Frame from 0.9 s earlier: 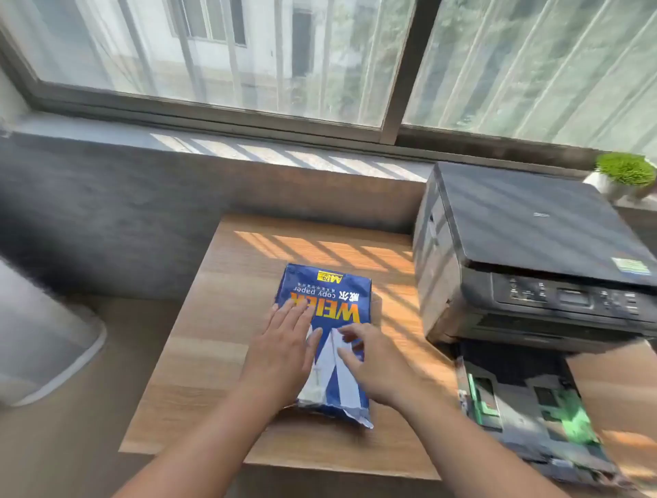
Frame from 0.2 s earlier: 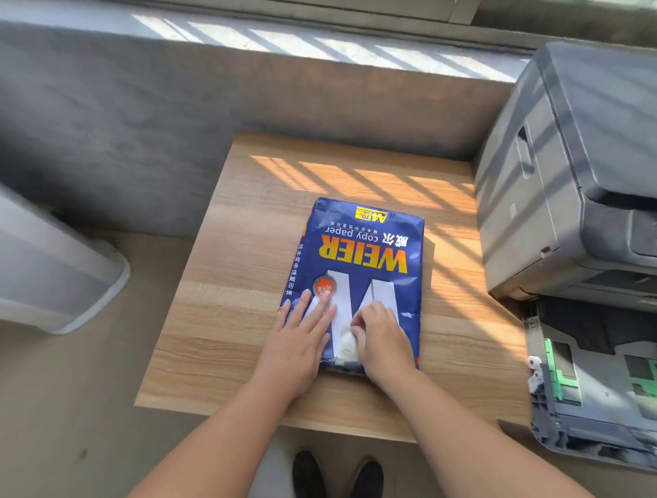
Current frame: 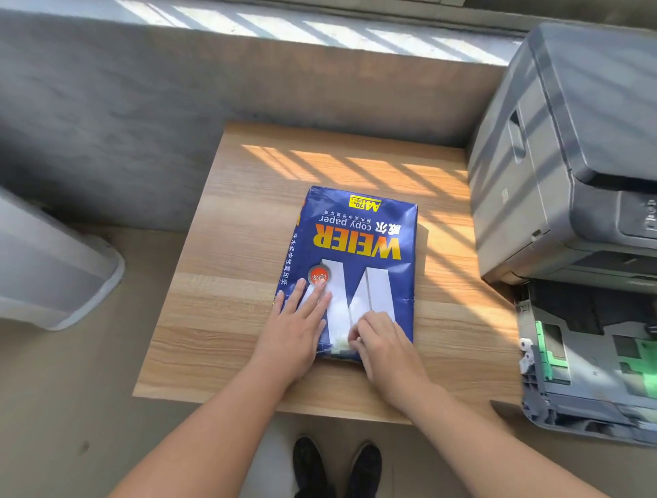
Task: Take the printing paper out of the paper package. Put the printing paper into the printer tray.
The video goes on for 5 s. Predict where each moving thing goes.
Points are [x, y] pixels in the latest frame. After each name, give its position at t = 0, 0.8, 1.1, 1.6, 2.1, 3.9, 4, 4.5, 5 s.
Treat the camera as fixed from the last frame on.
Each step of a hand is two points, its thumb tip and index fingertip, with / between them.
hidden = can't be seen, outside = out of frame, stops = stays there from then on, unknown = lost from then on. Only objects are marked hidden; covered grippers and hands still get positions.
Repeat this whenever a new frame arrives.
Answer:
blue copy paper package: [352, 267] [347, 275] [347, 272] [345, 272] [347, 270] [334, 279] stops
stack of white printing paper: hidden hidden hidden hidden [353, 391] hidden hidden outside outside
left hand: [321, 321]/[325, 296] [326, 324]/[325, 290] [325, 320]/[324, 290] [324, 319]/[323, 290] [321, 316]/[319, 288] [435, 369]/[416, 319] [504, 399]/[463, 319] outside/[601, 402] [616, 397]/[594, 362]
right hand: [356, 341]/[357, 342] [395, 380]/[409, 356] [391, 362]/[391, 357] [380, 361]/[383, 357] [394, 391]/[381, 376] outside/[568, 450] [631, 473]/[585, 429] outside outside

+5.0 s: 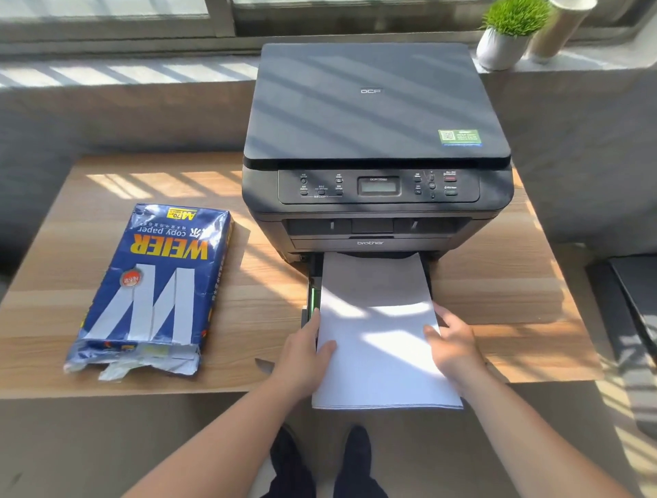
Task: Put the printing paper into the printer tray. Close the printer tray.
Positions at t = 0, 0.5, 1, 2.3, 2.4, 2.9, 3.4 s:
stack of white printing paper: [378, 327] [380, 304] [373, 281] [380, 283] stops
printer paper tray with green guides: [312, 308] [312, 308] [312, 308] [312, 308] [312, 308] [375, 357] [375, 319]
left hand: [333, 340]/[330, 314] [326, 330]/[311, 310] [326, 337]/[318, 313] [312, 323]/[320, 304] [312, 322]/[321, 305] [352, 383]/[351, 364] [341, 360]/[336, 341]
right hand: [426, 327]/[427, 306] [418, 308]/[424, 290] [411, 280]/[417, 275] [428, 317]/[426, 324] [428, 317]/[427, 324] [402, 386]/[401, 379] [402, 372]/[390, 338]

